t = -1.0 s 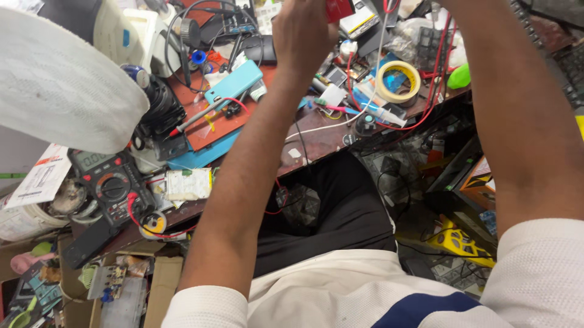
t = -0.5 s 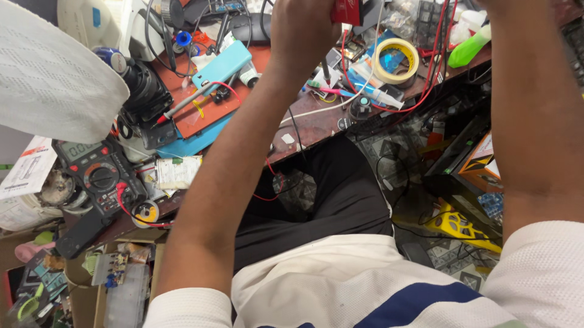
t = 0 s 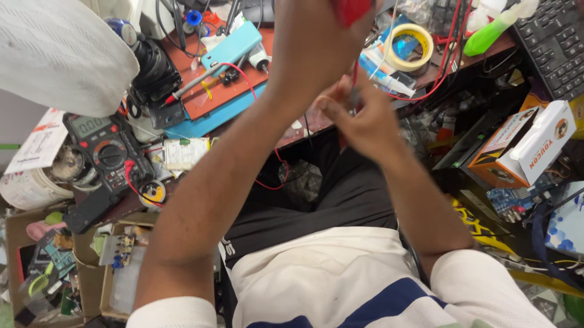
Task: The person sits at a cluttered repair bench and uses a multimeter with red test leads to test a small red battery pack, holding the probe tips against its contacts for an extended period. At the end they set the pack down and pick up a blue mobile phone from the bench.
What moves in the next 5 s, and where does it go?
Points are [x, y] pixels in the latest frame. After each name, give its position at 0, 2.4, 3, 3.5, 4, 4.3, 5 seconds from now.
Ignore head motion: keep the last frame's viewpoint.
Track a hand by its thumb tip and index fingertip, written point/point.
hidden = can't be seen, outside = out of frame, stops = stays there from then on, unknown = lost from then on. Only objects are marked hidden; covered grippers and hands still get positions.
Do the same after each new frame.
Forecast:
small red battery pack: [352, 11] hidden [283, 171] [270, 182] [283, 173] [284, 160] [287, 169]
grey test probe with red tip and lead: hidden [375, 133] [356, 153] [337, 117] [340, 141] [344, 136] [348, 135]
thin red wire lead with taped splice: hidden [365, 112] [346, 152] [323, 114] [331, 138] [341, 137] [345, 136]
left hand: [364, 14]/outside outside [294, 168]/[295, 148] [267, 158]/[282, 147] [275, 180]/[295, 150] [282, 168]/[299, 147] [280, 159]/[299, 152]
right hand: [326, 104]/[331, 88] [356, 136]/[349, 134] [338, 171]/[338, 163] [319, 124]/[324, 118] [324, 159]/[322, 144] [332, 148]/[339, 147] [332, 145]/[342, 143]

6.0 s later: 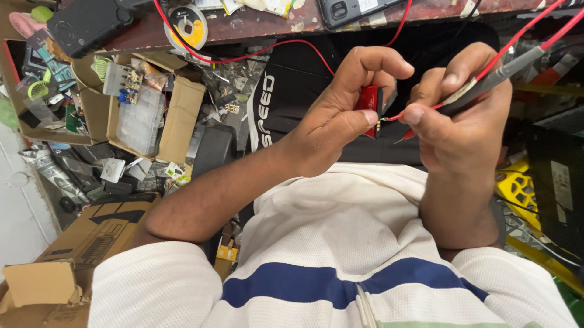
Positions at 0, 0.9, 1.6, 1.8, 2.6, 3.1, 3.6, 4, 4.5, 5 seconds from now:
small red battery pack: [370, 107] [371, 105] [375, 107] [375, 106] [352, 73] [347, 82] [348, 87] [346, 87] [343, 92] [326, 84]
grey test probe with red tip and lead: [488, 83] [490, 92] [488, 93] [488, 94] [502, 113] [508, 82] [497, 77] [498, 85] [476, 91] [437, 82]
thin red wire lead with taped splice: [460, 92] [459, 100] [456, 98] [455, 99] [429, 43] [425, 49] [424, 51] [425, 53] [417, 56] [390, 51]
left hand: [367, 123]/[393, 78] [371, 122]/[396, 75] [378, 124]/[400, 79] [378, 124]/[399, 77] [366, 86]/[357, 34] [361, 91]/[367, 68] [362, 93]/[363, 80] [362, 92]/[362, 81] [356, 94]/[355, 82] [341, 88]/[336, 77]
right hand: [410, 111]/[453, 90] [406, 114]/[452, 96] [403, 111]/[451, 91] [401, 113]/[449, 92] [531, 83]/[467, 104] [434, 100]/[477, 79] [417, 91]/[462, 69] [408, 95]/[453, 83] [394, 100]/[438, 87] [369, 96]/[404, 80]

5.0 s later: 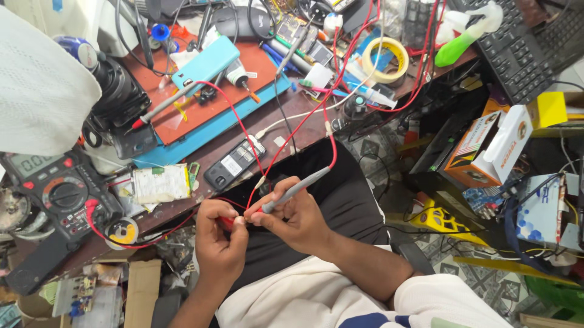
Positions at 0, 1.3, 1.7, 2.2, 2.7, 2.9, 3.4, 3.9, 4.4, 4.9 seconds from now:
small red battery pack: [227, 223] [228, 223] [230, 222] [235, 223] [239, 222] stops
thin red wire lead with taped splice: [260, 183] [260, 182] [262, 182] [265, 183] [268, 184] stops
left hand: [241, 220]/[231, 216] [242, 219]/[232, 213] [244, 219]/[236, 214] [247, 220]/[239, 214] [250, 219]/[242, 214] [252, 219]/[244, 214] stops
right hand: [260, 217]/[276, 196] [262, 215]/[277, 194] [264, 214]/[279, 194] [268, 214]/[283, 194] [271, 214]/[286, 194] stops

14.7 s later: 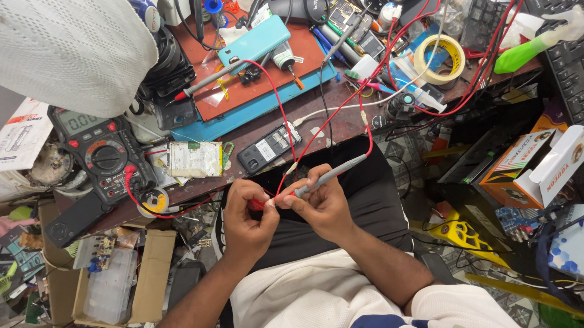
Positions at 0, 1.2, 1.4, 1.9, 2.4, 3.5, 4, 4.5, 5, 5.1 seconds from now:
grey test probe with red tip and lead: [329, 175] [351, 163] [351, 163] [334, 172] [325, 171] [329, 170] stops
left hand: [270, 202]/[263, 197] [277, 198]/[270, 191] [278, 195]/[271, 188] [275, 195]/[267, 194] stops
right hand: [292, 199]/[310, 182] [303, 188]/[328, 176] [303, 187]/[328, 174] [293, 194]/[315, 177] [288, 195]/[306, 178] [289, 191]/[308, 176] stops

